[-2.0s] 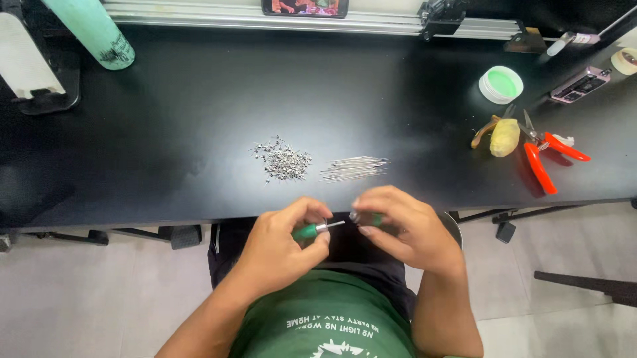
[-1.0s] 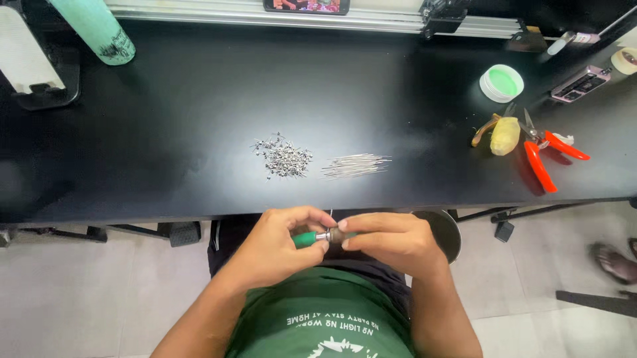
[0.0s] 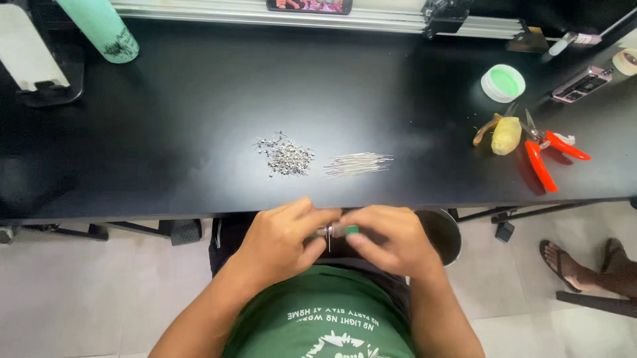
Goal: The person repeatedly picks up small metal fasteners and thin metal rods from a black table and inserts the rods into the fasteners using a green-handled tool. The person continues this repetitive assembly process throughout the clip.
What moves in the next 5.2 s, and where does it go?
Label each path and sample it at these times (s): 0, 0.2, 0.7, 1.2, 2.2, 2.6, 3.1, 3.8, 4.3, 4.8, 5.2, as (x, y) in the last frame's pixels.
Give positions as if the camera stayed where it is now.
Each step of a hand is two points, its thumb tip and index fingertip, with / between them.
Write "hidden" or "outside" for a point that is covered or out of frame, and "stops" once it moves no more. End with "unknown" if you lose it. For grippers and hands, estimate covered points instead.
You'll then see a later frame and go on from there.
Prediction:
green-handled tool with thin metal shaft: (320, 232) (321, 231) (313, 230) (258, 173) (319, 238) (317, 238) (312, 231) (321, 234) (316, 232) (319, 236) (309, 217)
green tool piece with round metal head: (345, 230) (345, 228) (341, 228) (375, 174) (369, 195) (367, 206) (348, 225) (343, 232) (344, 229) (344, 235) (382, 199)
thin metal rod: hidden hidden hidden hidden (349, 226) (337, 226) (326, 218) (329, 243) (331, 225) (333, 236) hidden
left hand: (319, 230)/(336, 219) (317, 229)/(331, 223) (315, 234)/(331, 194) (279, 171)/(261, 145) (332, 247)/(345, 225) (328, 247)/(340, 230) (325, 238)/(326, 218) (317, 234)/(327, 229) (320, 235)/(338, 203) (321, 238)/(338, 205) (315, 232)/(324, 179)
right hand: (349, 234)/(345, 230) (352, 211)/(360, 246) (345, 226)/(336, 224) (372, 178)/(369, 166) (356, 207)/(359, 210) (358, 214)/(344, 195) (351, 232)/(349, 226) (348, 239)/(342, 231) (348, 222)/(349, 233) (348, 217)/(352, 251) (369, 212)/(367, 181)

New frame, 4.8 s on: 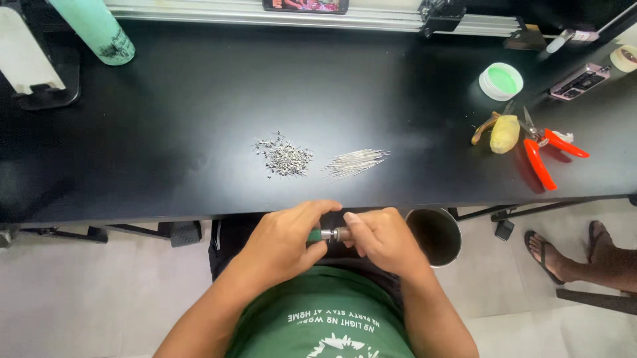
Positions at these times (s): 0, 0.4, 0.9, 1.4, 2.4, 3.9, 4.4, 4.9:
green-handled tool with thin metal shaft: (318, 236) (309, 216) (270, 199) (322, 236) (313, 230) (317, 230) (312, 223) (245, 170)
green tool piece with round metal head: (344, 235) (382, 199) hidden hidden (342, 227) (345, 227) (363, 212) hidden
thin metal rod: hidden hidden hidden (349, 223) (332, 219) (331, 232) (326, 220) hidden
left hand: (320, 238)/(338, 204) (315, 232)/(323, 179) (294, 197)/(289, 171) (332, 241)/(345, 216) (325, 238)/(331, 219) (320, 235)/(337, 218) (320, 238)/(325, 183) (274, 166)/(253, 141)
right hand: (348, 217)/(352, 251) (369, 211)/(367, 180) (361, 163)/(363, 163) (358, 202)/(358, 206) (350, 230)/(350, 241) (346, 230)/(340, 220) (367, 216)/(356, 203) (368, 162)/(366, 161)

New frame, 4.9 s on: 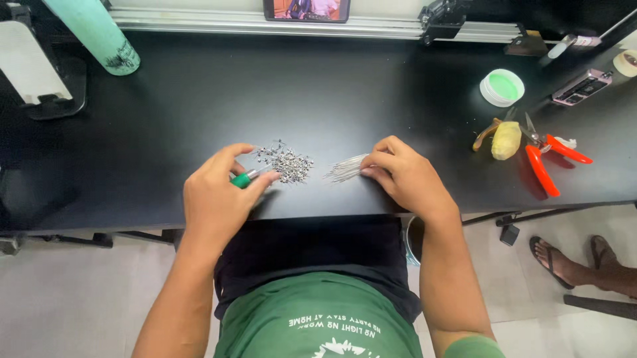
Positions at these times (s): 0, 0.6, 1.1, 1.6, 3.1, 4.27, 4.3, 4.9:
green-handled tool with thin metal shaft: (245, 179) (318, 244) (316, 248) (311, 236) (324, 238) (281, 212) (284, 215) (311, 232)
thin metal rod: hidden (345, 231) (339, 236) (326, 225) (331, 241) hidden hidden hidden
left hand: (273, 174)/(252, 151) (327, 249)/(340, 226) (328, 253)/(343, 236) (324, 243)/(325, 222) (319, 240)/(331, 237) (305, 207)/(303, 185) (307, 212)/(308, 190) (328, 233)/(336, 219)
right hand: (367, 170)/(365, 169) (354, 211)/(354, 214) (351, 218)/(348, 217) (355, 234)/(350, 228) (348, 250)/(342, 235) (361, 167)/(363, 169) (361, 166)/(364, 168) (367, 162)/(367, 167)

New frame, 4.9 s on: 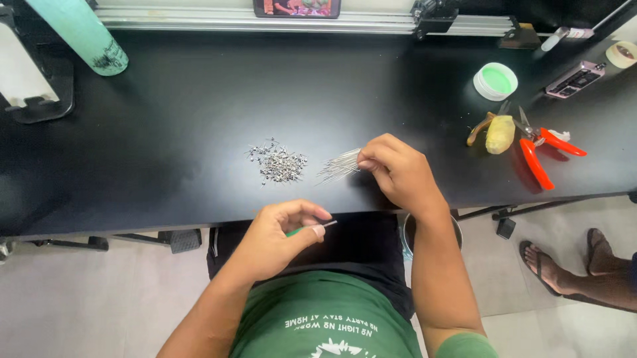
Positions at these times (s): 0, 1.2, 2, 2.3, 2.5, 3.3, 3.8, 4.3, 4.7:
green-handled tool with thin metal shaft: (304, 230) (306, 234) (313, 240) (314, 237) (313, 239) (315, 240) (278, 197) (283, 219) (315, 240)
green tool piece with round metal head: hidden (361, 207) (342, 237) (337, 236) (340, 236) (342, 237) (400, 167) hidden hidden
thin metal rod: (346, 160) (320, 223) (328, 222) (323, 245) (327, 237) (331, 238) hidden hidden hidden
left hand: (321, 230)/(329, 216) (319, 241)/(323, 222) (324, 247)/(320, 222) (315, 240)/(319, 234) (321, 241)/(337, 209) (315, 241)/(327, 204) (293, 197)/(283, 151) (305, 214)/(306, 192) (328, 245)/(341, 223)
right hand: (360, 158)/(359, 163) (357, 214)/(340, 193) (349, 221)/(358, 251) (339, 245)/(335, 233) (346, 221)/(351, 245) (346, 219)/(352, 249) (382, 175)/(376, 156) (361, 154)/(362, 158) (349, 209)/(348, 212)

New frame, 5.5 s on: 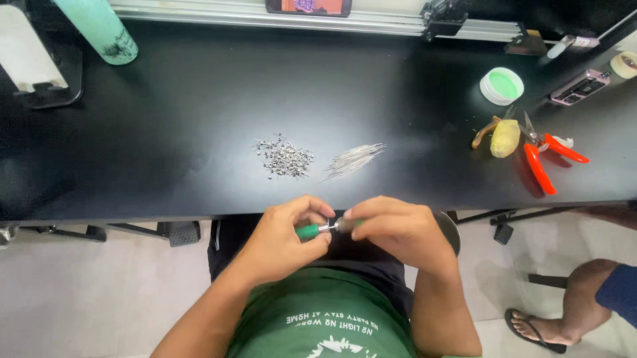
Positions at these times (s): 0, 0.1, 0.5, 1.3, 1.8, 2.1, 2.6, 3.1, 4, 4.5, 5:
green-handled tool with thin metal shaft: (312, 232) (312, 236) (322, 236) (321, 231) (319, 235) (309, 219) (277, 198) (318, 232) (310, 227) (318, 233) (322, 230)
green tool piece with round metal head: (347, 225) (341, 232) (347, 233) (346, 229) (345, 234) (378, 197) hidden hidden (356, 218) (347, 231) (347, 228)
thin metal rod: (328, 221) (330, 228) (333, 234) (333, 230) (334, 234) hidden hidden hidden hidden hidden hidden
thin metal rod: hidden hidden hidden hidden hidden hidden hidden hidden (324, 206) (332, 218) (335, 228)
left hand: (325, 238)/(330, 217) (325, 243)/(334, 224) (323, 238)/(336, 222) (320, 234)/(337, 220) (321, 237)/(332, 215) (318, 232)/(320, 187) (301, 195)/(290, 173) (328, 235)/(335, 223) (325, 232)/(327, 214) (328, 239)/(326, 218) (322, 225)/(344, 204)
right hand: (357, 229)/(353, 238) (348, 238)/(349, 247) (350, 208)/(366, 245) (352, 211)/(357, 243) (349, 215)/(351, 249) (369, 209)/(365, 186) (360, 159)/(364, 159) (357, 180)/(361, 182) (354, 224)/(353, 215) (354, 210)/(359, 242) (355, 210)/(359, 242)

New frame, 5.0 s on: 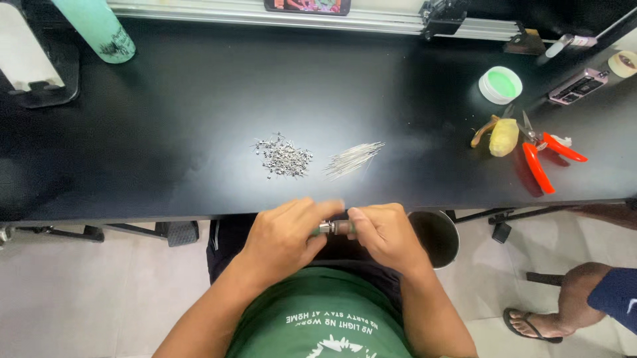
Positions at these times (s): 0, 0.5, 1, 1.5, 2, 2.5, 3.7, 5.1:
green-handled tool with thin metal shaft: (320, 229) (323, 229) (318, 229) (261, 175) (304, 220) (323, 235) (314, 229) (317, 233)
green tool piece with round metal head: (344, 227) (343, 224) (344, 227) (380, 167) hidden hidden (343, 226) (343, 232)
thin metal rod: hidden hidden hidden hidden (348, 158) (341, 227) (330, 217) (333, 233)
left hand: (320, 223)/(342, 203) (316, 227)/(326, 225) (318, 228)/(337, 198) (284, 172)/(267, 145) (323, 219)/(328, 201) (331, 237)/(344, 224) (324, 236)/(320, 215) (319, 234)/(336, 207)
right hand: (353, 209)/(357, 241) (351, 213)/(342, 213) (345, 210)/(343, 239) (382, 171)/(375, 155) (361, 158)/(366, 161) (347, 214)/(352, 217) (349, 220)/(346, 226) (347, 215)/(354, 247)

